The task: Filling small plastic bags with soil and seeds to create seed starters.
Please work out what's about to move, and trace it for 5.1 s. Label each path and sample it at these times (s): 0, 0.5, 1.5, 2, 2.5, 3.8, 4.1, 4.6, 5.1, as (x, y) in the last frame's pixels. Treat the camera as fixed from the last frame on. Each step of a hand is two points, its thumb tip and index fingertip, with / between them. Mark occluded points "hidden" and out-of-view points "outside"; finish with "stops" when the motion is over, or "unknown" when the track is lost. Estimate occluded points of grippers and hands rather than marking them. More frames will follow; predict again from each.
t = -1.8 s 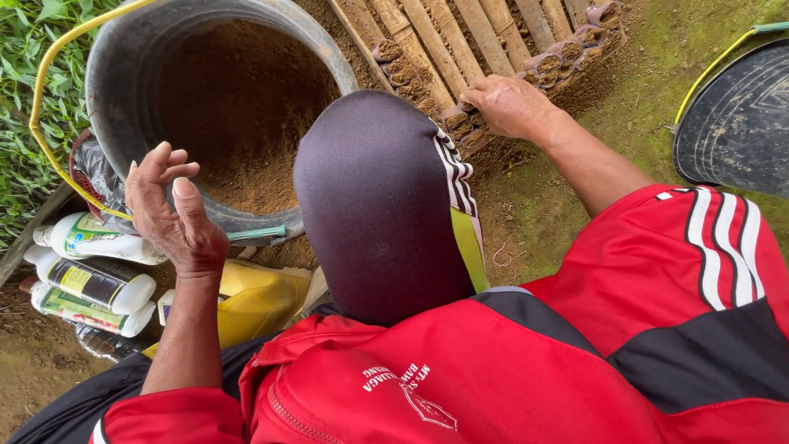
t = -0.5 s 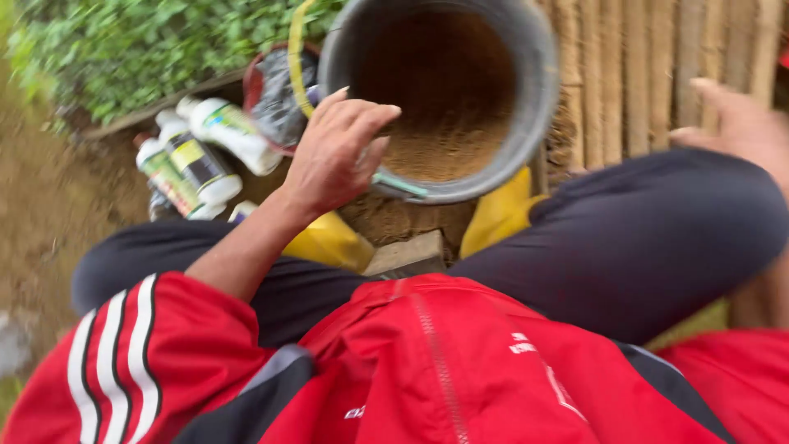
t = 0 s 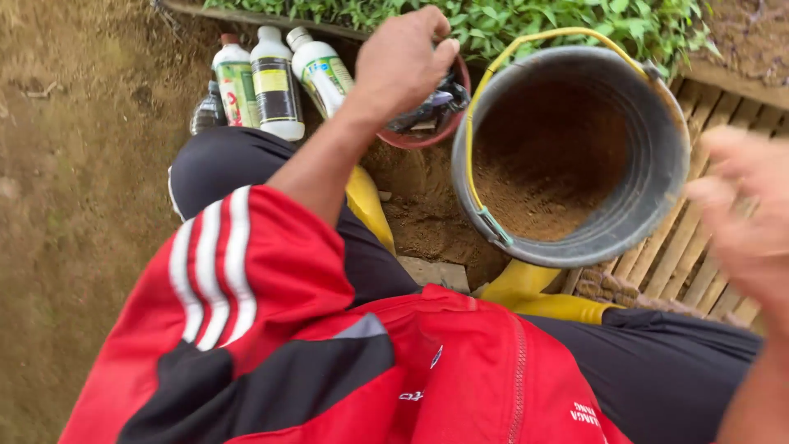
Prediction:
small clear plastic bag: hidden hidden (476, 29) (555, 79) (579, 104) (602, 115) (601, 116) (607, 106) (602, 112)
left hand: (455, 46)/(447, 46) (427, 89)/(439, 87) outside (595, 37)/(578, 53) (604, 62)/(597, 80) (594, 100)/(595, 116) (595, 100)/(597, 115) (601, 123)/(584, 129) (586, 112)/(584, 128)
right hand: (674, 194)/(682, 150) (623, 210)/(628, 174) (605, 194)/(610, 156) (568, 189)/(565, 169) (590, 123)/(573, 114) (620, 120)/(604, 130) (600, 120)/(595, 128) (605, 119)/(603, 128) (615, 121)/(607, 121)

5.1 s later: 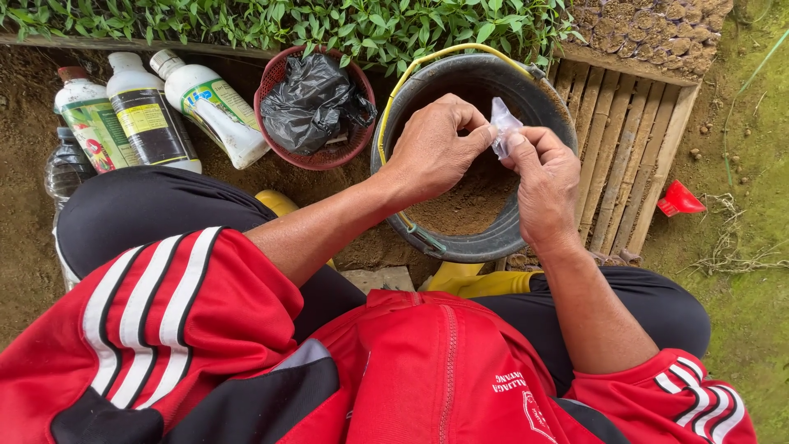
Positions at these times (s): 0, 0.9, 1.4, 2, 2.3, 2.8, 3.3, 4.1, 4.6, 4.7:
small clear plastic bag: (503, 126) (499, 124) (499, 126) (521, 122) (510, 123) (503, 125) (504, 125) (509, 134) (512, 133) (524, 134)
left hand: (490, 131)/(490, 144) (502, 146)/(483, 110) (481, 121)/(477, 119) (500, 147)/(508, 138) (492, 143)/(495, 116) (481, 136)/(494, 136) (490, 147)/(509, 120) (498, 132)/(503, 127) (501, 114)/(508, 123) (508, 116)/(513, 128)
right hand: (515, 133)/(509, 132) (511, 139)/(509, 143) (507, 142)/(508, 146) (509, 137)/(513, 142) (499, 140)/(504, 144) (499, 140)/(504, 143) (496, 141)/(501, 145) (490, 146)/(497, 147) (530, 129)/(524, 132) (535, 127)/(528, 132)

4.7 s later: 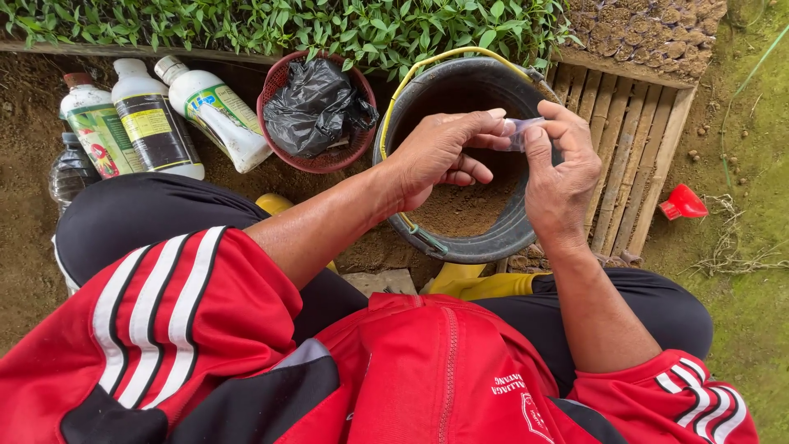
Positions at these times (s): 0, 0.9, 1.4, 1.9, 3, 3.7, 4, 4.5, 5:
small clear plastic bag: (521, 133) (508, 139) (518, 133) (514, 136) (515, 134) (513, 135) (512, 135) (462, 105) (466, 97)
left hand: (506, 116)/(511, 128) (501, 130)/(504, 134) (511, 118)/(520, 115) (504, 107)/(514, 127) (489, 89)/(517, 121) (498, 102)/(516, 125) (500, 96)/(512, 121) (477, 121)/(476, 96) (471, 127)/(475, 90)
right hand: (532, 126)/(525, 132) (523, 135)/(513, 141) (528, 132)/(519, 137) (527, 130)/(515, 133) (532, 129)/(521, 135) (528, 130)/(519, 135) (524, 130)/(512, 137) (468, 158)/(482, 125) (415, 178)/(426, 152)

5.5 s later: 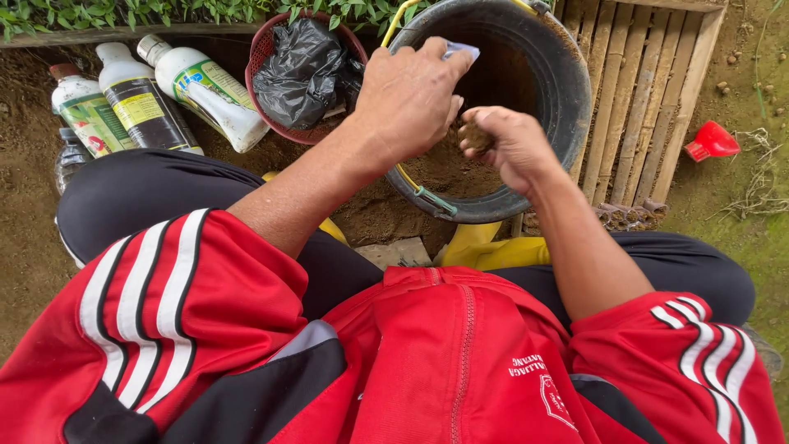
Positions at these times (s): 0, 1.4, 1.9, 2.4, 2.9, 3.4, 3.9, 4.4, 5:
small clear plastic bag: (461, 53) (467, 110) (468, 100) (442, 95) (440, 94) (454, 95) (448, 96) (444, 94) (455, 93)
left hand: (461, 101)/(469, 55) (455, 131)/(466, 111) (454, 137)/(461, 110) (434, 128)/(438, 117) (442, 128)/(438, 131) (440, 121)/(449, 115) (441, 124)/(442, 119) (446, 124)/(444, 119) (445, 120)/(453, 106)
right hand: (475, 118)/(464, 119) (542, 69)/(503, 67) (445, 152)/(451, 138) (444, 167)/(438, 157) (494, 100)/(470, 79) (429, 171)/(433, 156) (489, 105)/(473, 101) (485, 125)/(457, 99) (445, 141)/(444, 138)

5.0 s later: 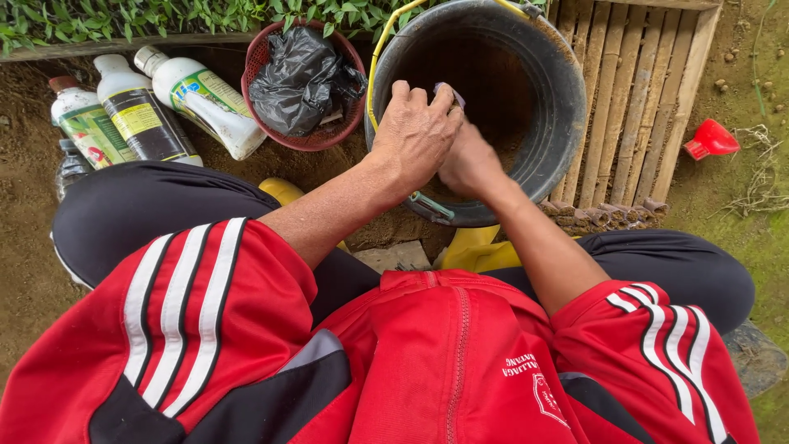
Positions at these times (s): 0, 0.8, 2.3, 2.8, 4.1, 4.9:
small clear plastic bag: (451, 96) (441, 100) (478, 99) (483, 103) (466, 88) (469, 98)
left hand: (442, 123)/(450, 109) (434, 125)/(435, 123) (464, 70)/(456, 80) (455, 53)/(468, 111) (466, 54)/(489, 102) (480, 69)/(476, 100)
right hand: (442, 144)/(441, 140) (486, 104)/(466, 86) (461, 110)/(455, 89) (468, 113)/(460, 96) (506, 100)/(486, 79) (490, 107)/(476, 98)

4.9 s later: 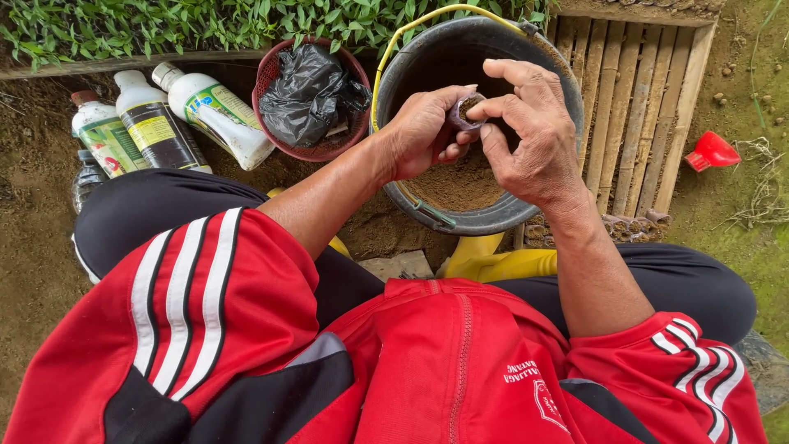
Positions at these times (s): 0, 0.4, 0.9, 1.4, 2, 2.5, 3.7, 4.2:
small clear plastic bag: (467, 112) (469, 107) (469, 110) (467, 108) (481, 128) (482, 130) (473, 103) (474, 104)
left hand: (477, 85)/(474, 115) (475, 83)/(496, 112) (476, 92)/(496, 109) (475, 83)/(493, 114) (490, 105)/(491, 129) (498, 108)/(488, 131) (484, 67)/(484, 98) (483, 64)/(491, 94)
right hand: (487, 120)/(473, 112) (516, 101)/(500, 84) (419, 186)/(430, 172) (441, 171)/(443, 175) (584, 38)/(556, 87) (568, 52)/(547, 107) (523, 87)/(490, 93) (517, 96)/(479, 103)

